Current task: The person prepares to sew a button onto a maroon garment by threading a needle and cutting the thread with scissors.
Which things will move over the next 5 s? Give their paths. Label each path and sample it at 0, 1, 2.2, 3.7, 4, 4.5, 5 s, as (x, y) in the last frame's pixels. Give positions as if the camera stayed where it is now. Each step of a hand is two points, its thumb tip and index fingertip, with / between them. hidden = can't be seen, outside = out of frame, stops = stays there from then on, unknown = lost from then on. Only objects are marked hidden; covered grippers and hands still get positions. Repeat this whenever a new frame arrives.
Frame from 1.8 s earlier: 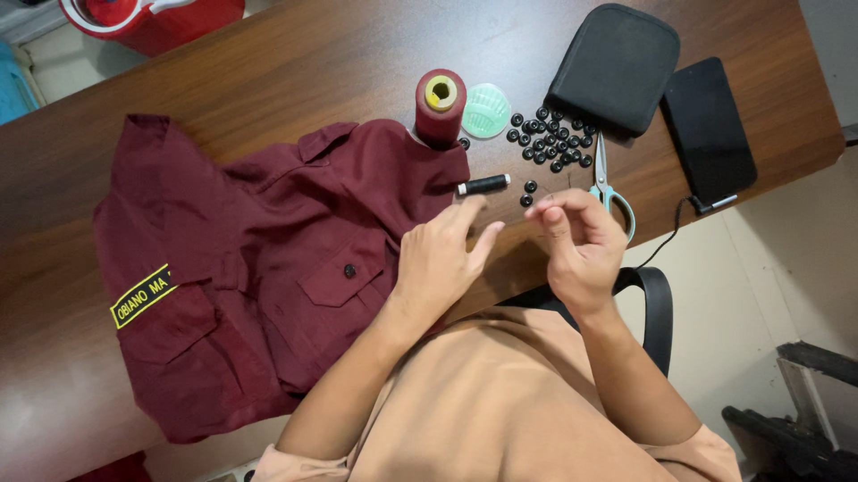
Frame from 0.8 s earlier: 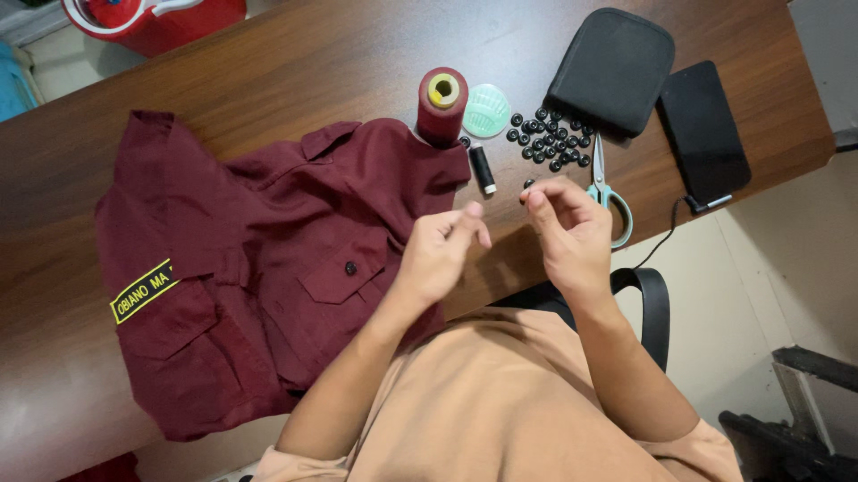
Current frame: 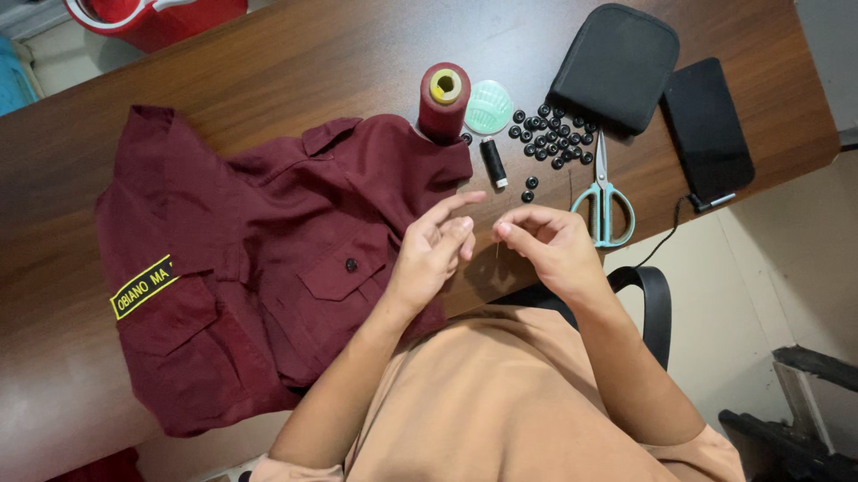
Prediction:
left hand: (466, 224)/(481, 197) (392, 190)/(369, 135) (471, 226)/(473, 195) (412, 229)/(409, 221) (357, 230)/(355, 191) (336, 250)/(337, 215) (460, 256)/(443, 240)
right hand: (504, 229)/(497, 229) (521, 222)/(514, 230) (549, 212)/(545, 210) (582, 199)/(575, 199) (513, 235)/(508, 231) (478, 246)/(475, 252) (464, 246)/(456, 242)

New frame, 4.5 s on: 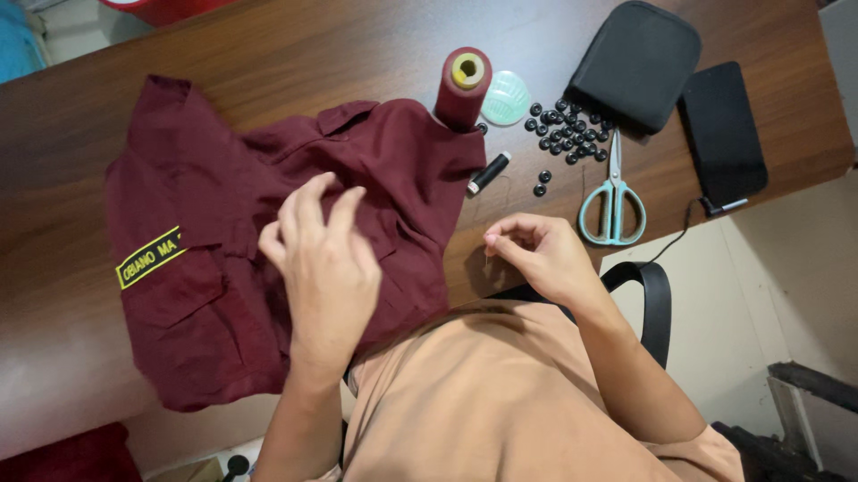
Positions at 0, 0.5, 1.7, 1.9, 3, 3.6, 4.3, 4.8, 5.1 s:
small black thread spool: (489, 173) (489, 173) (541, 173) (567, 161) (556, 195) (538, 164) (526, 150) (522, 152) (533, 156)
scissors with light blue handles: (614, 194) (614, 194) (614, 194) (614, 194) (614, 194) (625, 181) (599, 231) (577, 244) (572, 244)
left hand: (353, 232)/(356, 196) (473, 245)/(456, 229) (393, 199)/(391, 200) (386, 199)/(382, 200) (473, 229)/(464, 161) (534, 187)/(538, 188) (512, 165)/(533, 180) (507, 159)/(532, 179) (516, 162)/(542, 185)
right hand: (490, 237)/(487, 244) (476, 237)/(468, 233) (561, 172)/(560, 154) (588, 156)/(584, 147) (574, 171)/(573, 172) (595, 200)/(630, 175) (596, 235)/(585, 210) (570, 274)/(549, 245) (566, 276)/(539, 251)

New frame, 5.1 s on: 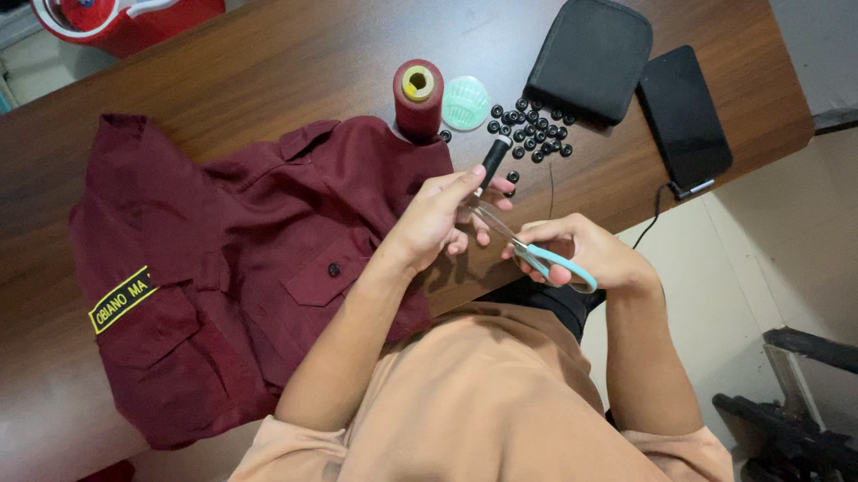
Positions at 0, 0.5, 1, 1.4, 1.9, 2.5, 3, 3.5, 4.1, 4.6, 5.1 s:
small black thread spool: (492, 162) (497, 166) (489, 167) (484, 166) (495, 176) (489, 141) (478, 144) stops
scissors with light blue handles: (531, 250) (522, 239) (524, 228) (551, 188) (536, 201) stops
left hand: (475, 169)/(505, 189) (486, 186)/(507, 203) (486, 186)/(493, 198) (483, 183)/(481, 195) (492, 191)/(486, 190) (451, 220)/(466, 219) (432, 228)/(446, 222) (410, 238)/(409, 223) (406, 253)/(391, 233) (419, 285)/(413, 271) (360, 285)/(364, 283)
right hand: (535, 279)/(509, 255) (551, 257)/(500, 248) (542, 237)/(500, 230) (543, 206)/(566, 186) (504, 193)/(506, 178) (484, 153)/(503, 141) (487, 161)/(502, 133) (436, 246)/(423, 246) (423, 241)/(416, 239) (422, 279)/(423, 274) (415, 273)/(415, 261)

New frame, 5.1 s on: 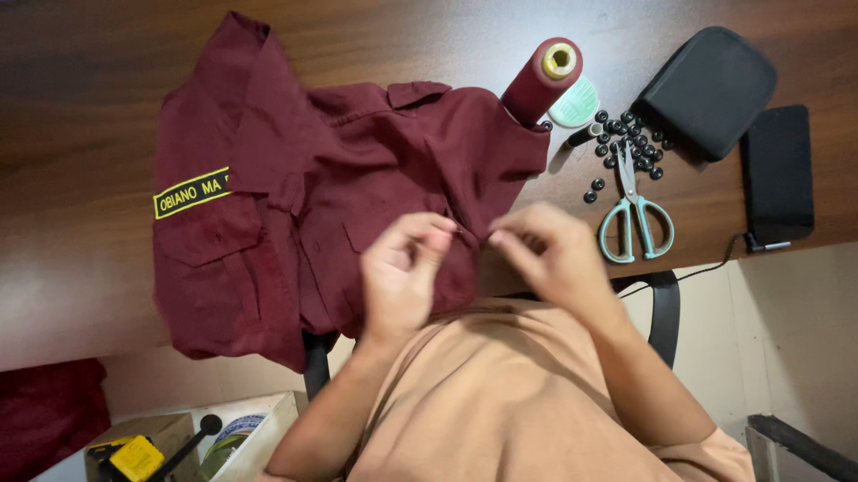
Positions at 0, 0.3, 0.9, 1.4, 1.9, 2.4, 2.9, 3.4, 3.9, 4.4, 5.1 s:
left hand: (448, 233)/(451, 233) (351, 228)/(352, 225) (370, 217)/(369, 220) (400, 212)/(403, 207) (438, 217)/(444, 214) (493, 222)/(495, 214) (512, 224)/(514, 211) (512, 228)/(514, 218) (507, 226)/(507, 226) (511, 231)/(506, 226) (481, 196)/(484, 194)
right hand: (497, 239)/(500, 228) (500, 206)/(508, 181) (507, 198)/(514, 191) (419, 209)/(435, 205) (475, 204)/(472, 203) (505, 222)/(503, 220) (520, 227)/(518, 224) (517, 230)/(518, 230) (519, 231)/(519, 218) (518, 231)/(518, 221) (493, 239)/(501, 220)

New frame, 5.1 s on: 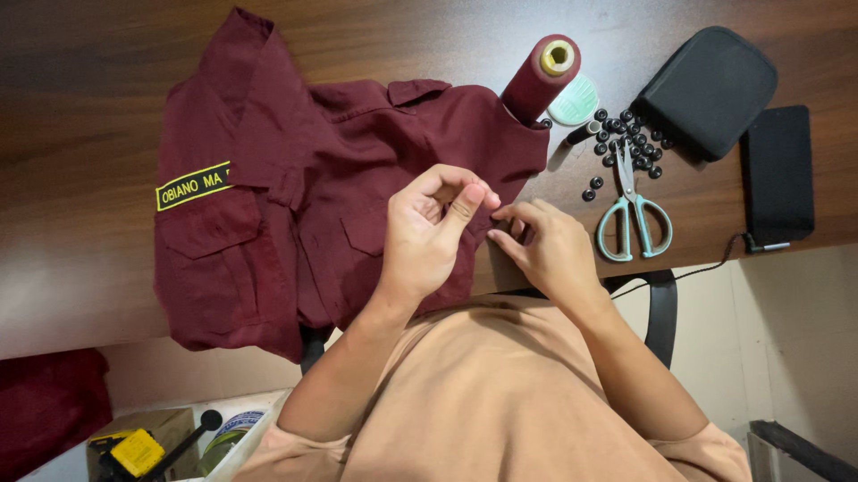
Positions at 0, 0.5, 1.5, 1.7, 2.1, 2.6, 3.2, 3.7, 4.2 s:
sewing needle with thread: hidden (500, 227) (522, 207) (521, 208) (522, 208) (533, 196) (519, 198) stops
left hand: (479, 189)/(482, 187) (456, 182)/(460, 183) (457, 187)/(459, 192) (481, 188)/(480, 192) (496, 193)/(495, 198) (501, 186)/(497, 187) (492, 187)/(487, 190) (489, 191)/(485, 196) (488, 188)/(481, 195)
right hand: (491, 235)/(500, 216) (514, 233)/(522, 226) (538, 203)/(537, 198) (541, 202)/(537, 199) (540, 199)/(538, 193) (551, 185)/(545, 179) (523, 199)/(526, 204) (522, 192)/(521, 195) (539, 186)/(537, 194)

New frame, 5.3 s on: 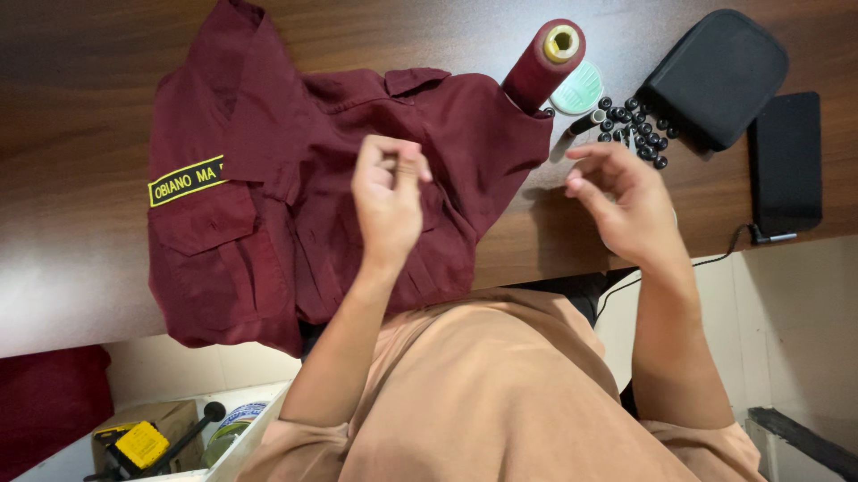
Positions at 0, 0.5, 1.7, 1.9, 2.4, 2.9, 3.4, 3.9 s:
left hand: (419, 145)/(417, 155) (322, 140)/(325, 147) (307, 145)/(315, 154) (299, 146)/(307, 155) (301, 152)/(308, 161) (434, 204)/(432, 207) (475, 225)/(476, 216) (484, 220)/(482, 203)
right hand: (572, 182)/(570, 157) (591, 183)/(588, 166) (591, 187)/(583, 184) (588, 191)/(584, 187) (583, 190)/(585, 188) (530, 200)/(530, 171) (500, 211)/(469, 212) (492, 214)/(491, 219)

